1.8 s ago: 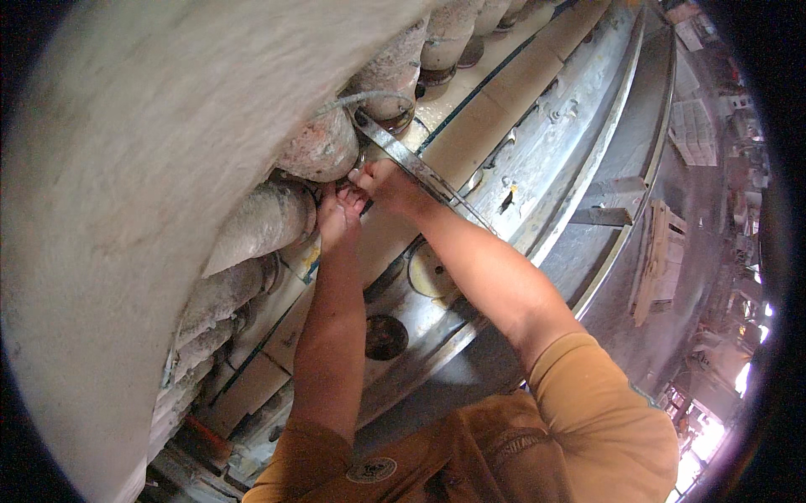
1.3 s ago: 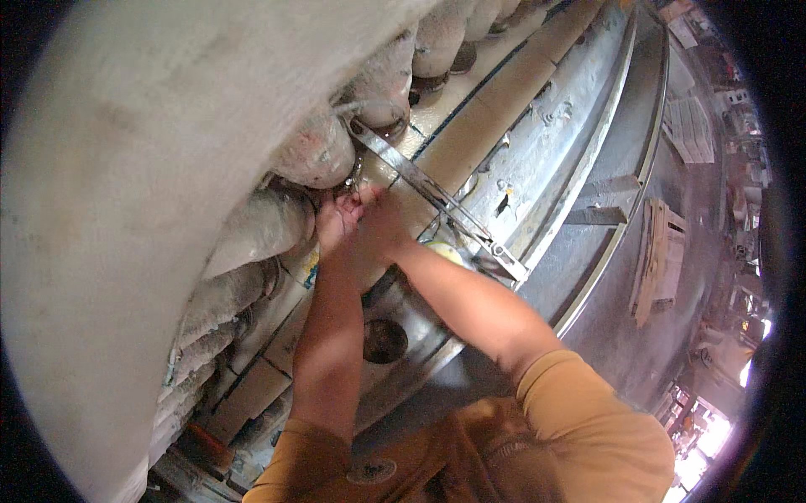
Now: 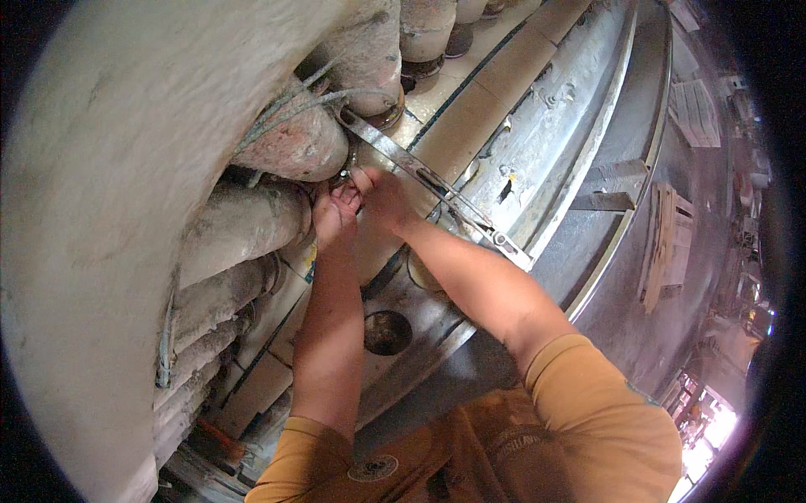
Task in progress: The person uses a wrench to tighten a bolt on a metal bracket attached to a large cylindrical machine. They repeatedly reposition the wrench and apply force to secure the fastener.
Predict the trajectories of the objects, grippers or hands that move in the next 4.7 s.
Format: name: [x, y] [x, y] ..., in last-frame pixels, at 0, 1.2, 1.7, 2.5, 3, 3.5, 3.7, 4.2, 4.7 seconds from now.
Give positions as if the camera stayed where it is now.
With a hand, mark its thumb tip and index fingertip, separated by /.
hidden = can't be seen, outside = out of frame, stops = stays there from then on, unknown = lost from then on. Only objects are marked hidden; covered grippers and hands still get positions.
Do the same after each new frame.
left hand: [325, 183]/[336, 172] [318, 183]/[331, 172] [302, 173]/[320, 161] [312, 169]/[330, 162] [310, 171]/[324, 163] [324, 173]/[331, 167] [308, 172]/[322, 162] [302, 176]/[317, 166] [312, 182]/[320, 174]
right hand: [351, 184]/[356, 186] [352, 191]/[357, 191] [342, 175]/[351, 182] [358, 175]/[363, 183] [338, 176]/[352, 181] [359, 188]/[362, 189] [349, 181]/[356, 185] [338, 173]/[347, 182] [346, 201]/[350, 191]

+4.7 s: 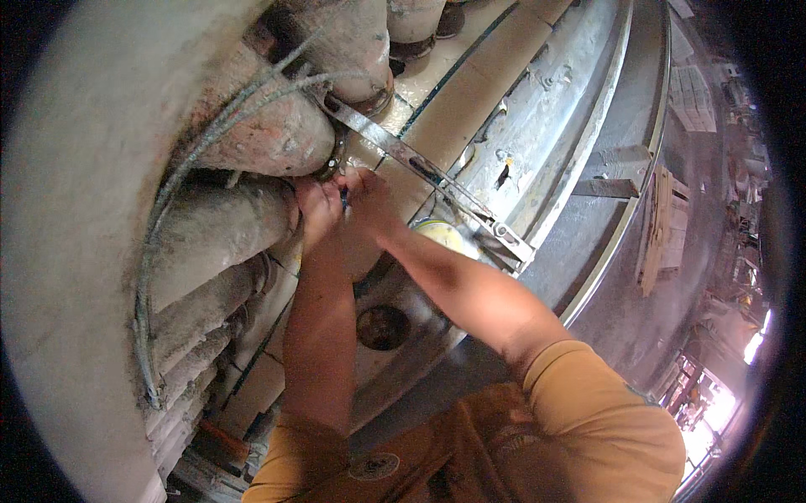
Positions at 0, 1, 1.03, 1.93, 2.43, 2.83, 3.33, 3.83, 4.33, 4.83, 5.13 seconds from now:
left hand: [306, 171]/[314, 163] [315, 163]/[327, 156] [315, 165]/[325, 157] [304, 160]/[320, 154] [310, 164]/[321, 156] [306, 160]/[318, 150] [308, 164]/[322, 157] [308, 160]/[327, 153] [303, 159]/[317, 149] [316, 159]/[328, 153] [319, 168]/[323, 161]
right hand: [342, 191]/[346, 181] [336, 170]/[339, 178] [339, 174]/[342, 179] [335, 165]/[346, 172] [349, 178]/[352, 180] [342, 167]/[350, 168] [332, 177]/[341, 180] [356, 170]/[358, 175] [337, 165]/[344, 167] [339, 167]/[335, 182] [348, 177]/[345, 183]

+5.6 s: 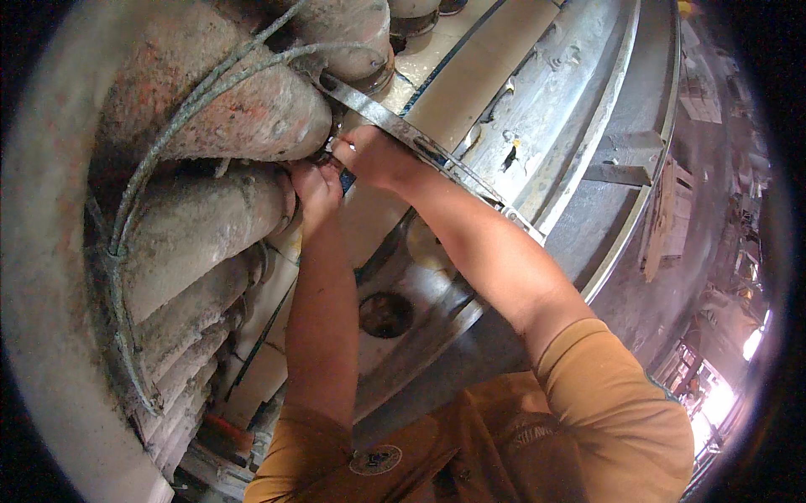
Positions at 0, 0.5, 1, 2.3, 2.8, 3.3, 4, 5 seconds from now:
small silver wrench: [341, 142] [335, 144] [332, 150] [329, 151] [338, 143] [325, 150] [339, 146] [330, 148]
left hand: [294, 142]/[307, 129] [294, 144]/[306, 130] [306, 150]/[316, 143] [313, 151]/[318, 148] [292, 145]/[306, 134] [309, 153]/[311, 148] [292, 144]/[308, 133] [303, 146]/[314, 140]
right hand: [335, 154]/[339, 151] [332, 151]/[341, 152] [330, 165]/[328, 168] [326, 164]/[328, 166] [335, 152]/[338, 154] [322, 171]/[321, 173] [343, 149]/[345, 155] [326, 166]/[330, 170]

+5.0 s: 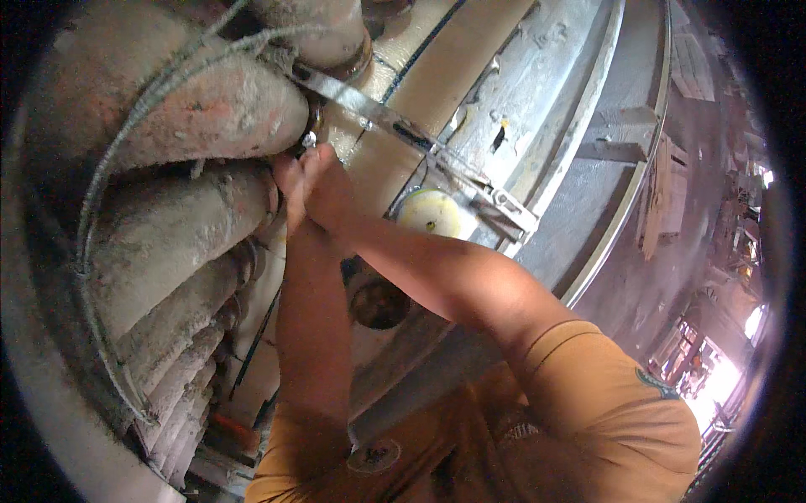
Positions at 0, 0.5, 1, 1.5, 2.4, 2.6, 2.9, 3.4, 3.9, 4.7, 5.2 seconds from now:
small silver wrench: [311, 142] [321, 140] [313, 144] [317, 155] [315, 138] [309, 145] [311, 147] [318, 140] [321, 131] [319, 166] [326, 136]
left hand: [285, 143]/[297, 135] [273, 144]/[285, 132] [273, 145]/[288, 133] [276, 144]/[288, 134] [267, 139]/[287, 119] [272, 140]/[296, 127] [275, 147]/[299, 137] [265, 143]/[281, 125] [268, 137]/[284, 118] [271, 149]/[287, 138] [265, 146]/[282, 127]
right hand: [308, 161]/[313, 165] [326, 146]/[328, 145] [308, 169]/[318, 167] [330, 160]/[333, 161] [319, 149]/[323, 146] [319, 162]/[323, 160] [321, 159]/[316, 163] [318, 148]/[327, 148] [319, 133]/[334, 127] [329, 186]/[328, 180] [339, 133]/[344, 131]

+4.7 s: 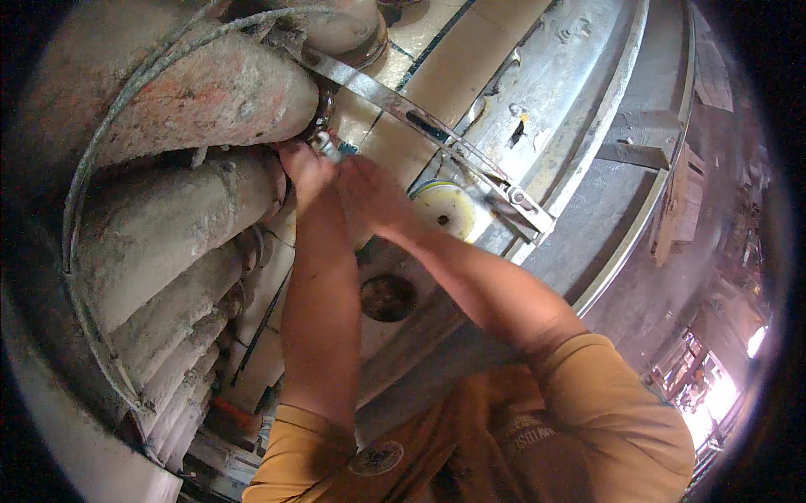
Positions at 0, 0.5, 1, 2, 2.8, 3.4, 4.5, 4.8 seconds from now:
small silver wrench: [330, 150] [338, 119] [329, 147] [328, 145] [356, 108] [344, 114] [350, 120] [346, 127]
right hand: [339, 170]/[339, 164] [351, 116]/[357, 114] [342, 162]/[340, 164] [335, 169]/[334, 173] [388, 109]/[389, 103] [378, 107]/[374, 114] [375, 126]/[375, 142] [373, 133]/[374, 142]

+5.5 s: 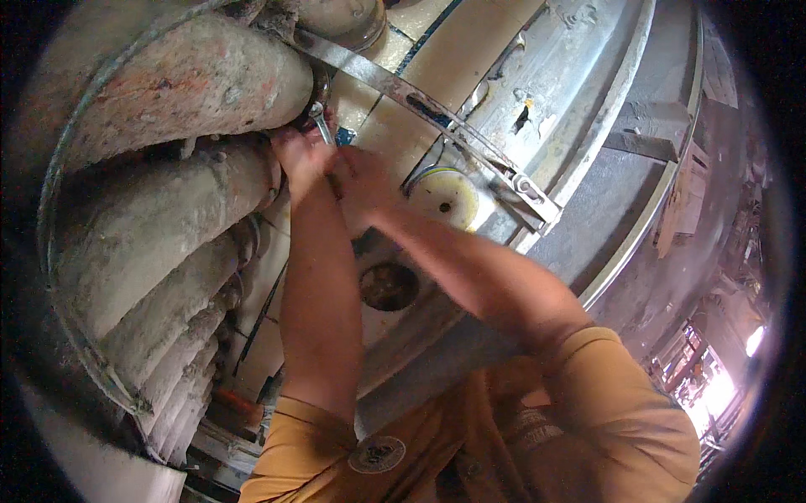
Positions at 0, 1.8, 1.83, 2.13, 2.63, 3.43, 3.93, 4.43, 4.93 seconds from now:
small silver wrench: [325, 130] [342, 106] [343, 105] [321, 134] [344, 113] [323, 135] [339, 117] [336, 122] [333, 116]
left hand: [273, 114]/[289, 96] [275, 114]/[289, 97] [276, 112]/[291, 96] [279, 115]/[305, 104] [278, 114]/[290, 96] stops
right hand: [337, 150]/[337, 157] [367, 108]/[369, 108] [366, 106]/[370, 105] [334, 170]/[337, 168] [368, 136]/[363, 141] [327, 169]/[333, 169] [369, 125]/[363, 129] [352, 147]/[351, 144] [359, 134]/[360, 136]

